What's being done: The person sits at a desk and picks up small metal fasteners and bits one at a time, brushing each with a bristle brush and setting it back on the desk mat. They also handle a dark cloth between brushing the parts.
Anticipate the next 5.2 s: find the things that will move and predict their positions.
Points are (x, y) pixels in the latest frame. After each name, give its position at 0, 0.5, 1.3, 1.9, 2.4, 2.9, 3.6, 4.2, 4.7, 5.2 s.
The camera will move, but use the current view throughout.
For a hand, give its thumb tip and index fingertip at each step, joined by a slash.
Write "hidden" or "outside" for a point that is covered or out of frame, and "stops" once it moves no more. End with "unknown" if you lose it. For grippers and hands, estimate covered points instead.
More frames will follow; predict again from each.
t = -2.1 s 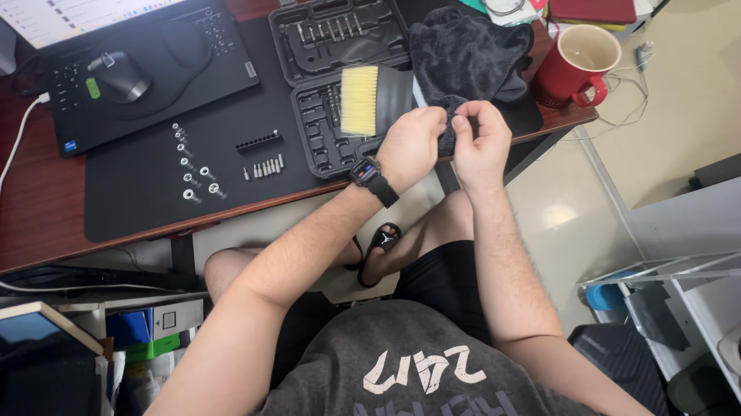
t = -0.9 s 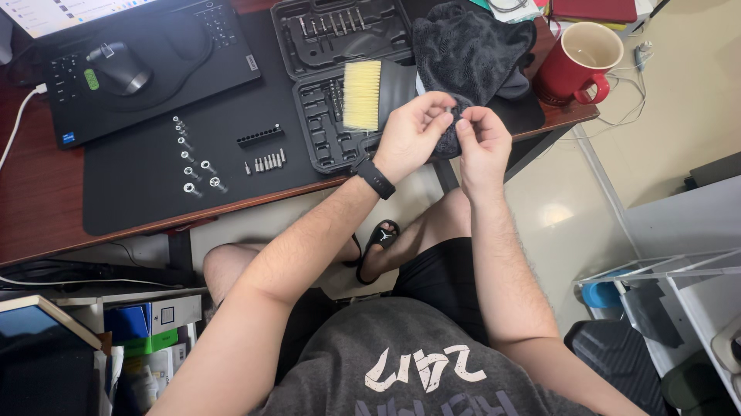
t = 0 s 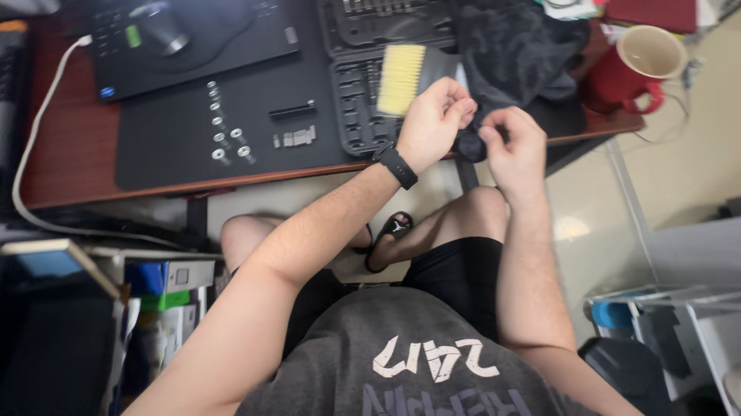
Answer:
yellow-bristled brush with black handle: (417, 79) (417, 79) (417, 79) (417, 79) (417, 79) (417, 79) (417, 79) (426, 69) (430, 55) (386, 145)
dark grey cloth: (519, 55) (443, 96) stops
small silver screwdriver bit: (411, 97) (301, 84) (298, 94) stops
small silver screwdriver bit: (313, 133) (313, 133) (313, 133) (313, 133) (313, 133) (313, 133) hidden hidden (328, 111) (351, 123)
left hand: (470, 101)/(468, 100) (303, 86)/(305, 74) (296, 87)/(299, 82) (306, 92)/(307, 87) (304, 96)/(309, 92) (302, 108)/(307, 97) (304, 106)/(303, 101) (316, 125)/(318, 121) (327, 116)/(309, 86) (351, 126)/(325, 98)
right hand: (486, 129)/(489, 124) (393, 119)/(399, 112) (333, 115)/(334, 102) (332, 127)/(339, 110) (332, 127)/(340, 110) (332, 126)/(340, 109) (337, 121)/(342, 112) (426, 79)/(471, 36) (439, 66)/(461, 43) (407, 149)/(422, 123)

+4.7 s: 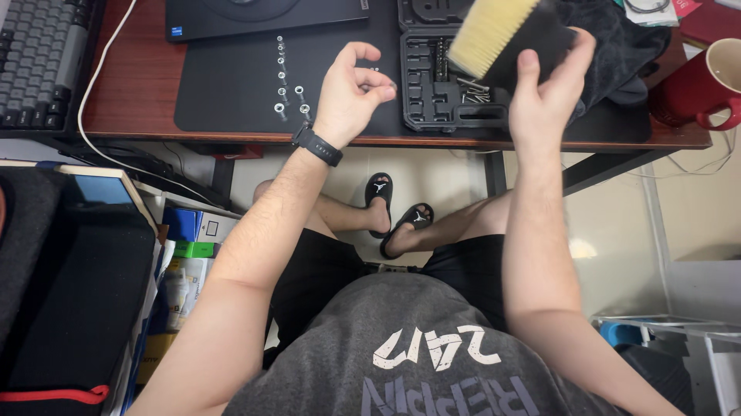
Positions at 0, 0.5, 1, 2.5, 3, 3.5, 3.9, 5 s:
yellow-bristled brush with black handle: (515, 44) (453, 127) (493, 114) (470, 141) (472, 139) (492, 123) (508, 120) (491, 134)
small silver screwdriver bit: (394, 87) (417, 101) (442, 117) (441, 105) (445, 110) (448, 112) (454, 114) (451, 123)
left hand: (391, 92)/(380, 58) (416, 104)/(397, 72) (436, 117)/(418, 82) (437, 102)/(435, 102) (441, 108)/(432, 114) (443, 107)/(436, 112) (448, 110)/(442, 116) (445, 116)/(429, 81)
right hand: (518, 58)/(547, 37) (472, 135)/(492, 111) (491, 140)/(518, 114) (487, 154)/(515, 136) (489, 154)/(515, 135) (495, 150)/(524, 131) (502, 152)/(533, 135) (498, 161)/(526, 143)

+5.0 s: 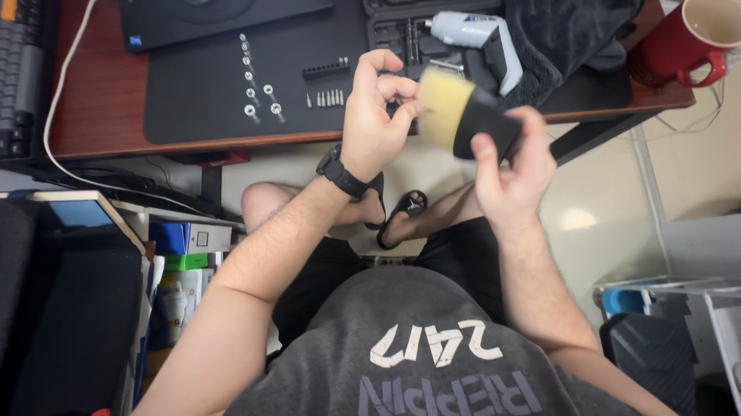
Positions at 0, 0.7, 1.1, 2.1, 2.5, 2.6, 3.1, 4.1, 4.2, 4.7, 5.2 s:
yellow-bristled brush with black handle: (465, 117) (460, 131) (465, 151) (452, 120) (451, 62) (450, 65) (457, 65) stops
dark grey cloth: (565, 37) (565, 37) (565, 37) (565, 37) (565, 37) (565, 37) (565, 37) (617, 30) (621, 27) (624, 29) (614, 32)
small silver screwdriver bit: (425, 109) (419, 97) (432, 93) (418, 86) (417, 80) (419, 83) (457, 97) (570, 82) (575, 84) (566, 89) (560, 94)
left hand: (419, 102)/(398, 68) (419, 101)/(401, 65) (422, 96)/(423, 88) (411, 81)/(417, 87) (406, 77)/(411, 76) (409, 79)/(413, 78) (454, 85)/(457, 83) (560, 79)/(565, 75) (564, 78)/(567, 75) (554, 94)/(572, 76) (547, 95)/(556, 87)
right hand: (478, 143)/(504, 121) (485, 147)/(506, 125) (485, 150)/(509, 129) (472, 129)/(497, 106) (456, 58)/(481, 39) (454, 58)/(482, 45) (539, 99)/(564, 98) (561, 92)/(558, 93) (564, 93)/(563, 93) (571, 97)/(571, 92) (563, 99)/(561, 99)

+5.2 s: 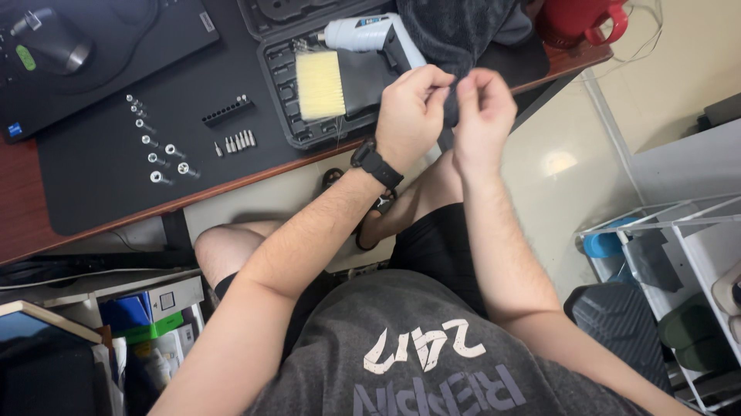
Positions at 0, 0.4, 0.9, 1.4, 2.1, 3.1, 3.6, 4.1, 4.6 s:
dark grey cloth: (463, 28) (468, 28) (471, 26) (466, 29) (468, 28) (465, 14) (465, 4) (459, 8) (459, 14)
left hand: (441, 87)/(447, 79) (444, 91)/(449, 84) (448, 93)/(462, 71) (454, 89)/(452, 90) (458, 76)/(454, 81) (450, 76)/(452, 77) (453, 88)/(459, 74) stops

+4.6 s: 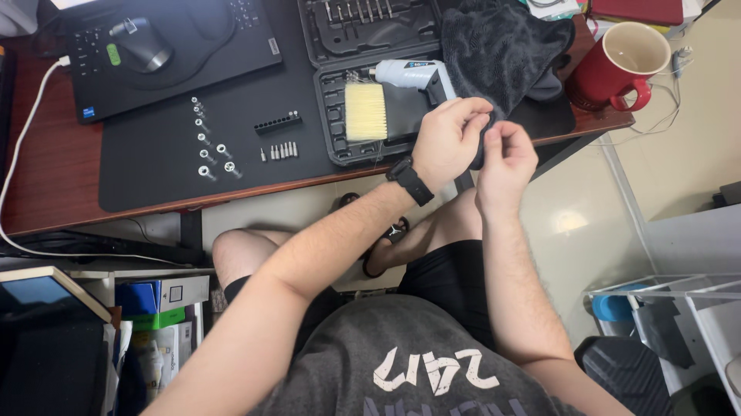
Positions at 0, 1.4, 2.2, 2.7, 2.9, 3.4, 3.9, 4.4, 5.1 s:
dark grey cloth: (504, 55) (515, 54) (507, 60) (464, 70) stops
small silver screwdriver bit: (491, 117) (518, 118) (496, 127) (319, 103) (257, 95) (264, 106) stops
left hand: (485, 119)/(491, 110) (499, 119)/(504, 112) (491, 118)/(496, 109) (259, 79)/(258, 71) (263, 85)/(263, 78) (271, 97)/(274, 94) (271, 99)/(275, 96) (274, 108)/(278, 107) (270, 109)/(275, 83)
right hand: (500, 123)/(496, 124) (506, 132)/(503, 131) (494, 132)/(493, 134) (369, 150)/(376, 141) (320, 167)/(324, 161) (320, 175)/(323, 169) (317, 174)/(319, 169) (313, 178)/(315, 173) (319, 176)/(323, 171)

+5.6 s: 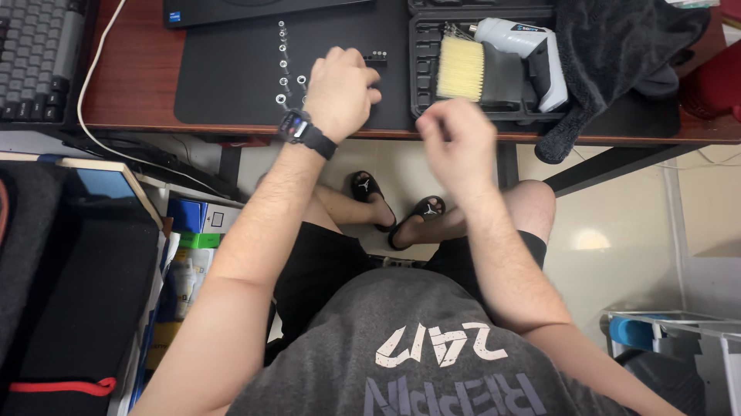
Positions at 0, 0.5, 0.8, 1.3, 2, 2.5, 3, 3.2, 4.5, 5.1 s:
yellow-bristled brush with black handle: (482, 72) (478, 69) (469, 70) (466, 91) (449, 143) (474, 116) (465, 128) (485, 103) (499, 95) (466, 139)
small silver screwdriver bit: (383, 93) (391, 88) (396, 85) (410, 89) (417, 79) (429, 103) (426, 96) (438, 111) (443, 115) (437, 100)
left hand: (374, 93)/(373, 84) (383, 97)/(387, 93) (391, 86)/(394, 72) (406, 88)/(396, 66) (413, 83)/(413, 62) (427, 101)/(429, 93) (433, 106)/(433, 98) (436, 109)/(434, 104) (436, 111)/(426, 73) (430, 100)/(416, 64)
right hand: (429, 116)/(435, 118) (480, 63)/(519, 65) (470, 65)/(506, 51) (484, 98)/(510, 74) (471, 135)/(487, 112) (491, 123)/(514, 98) (490, 129)/(512, 102) (497, 121)/(520, 96) (509, 116)/(528, 92) (492, 133)/(506, 106)

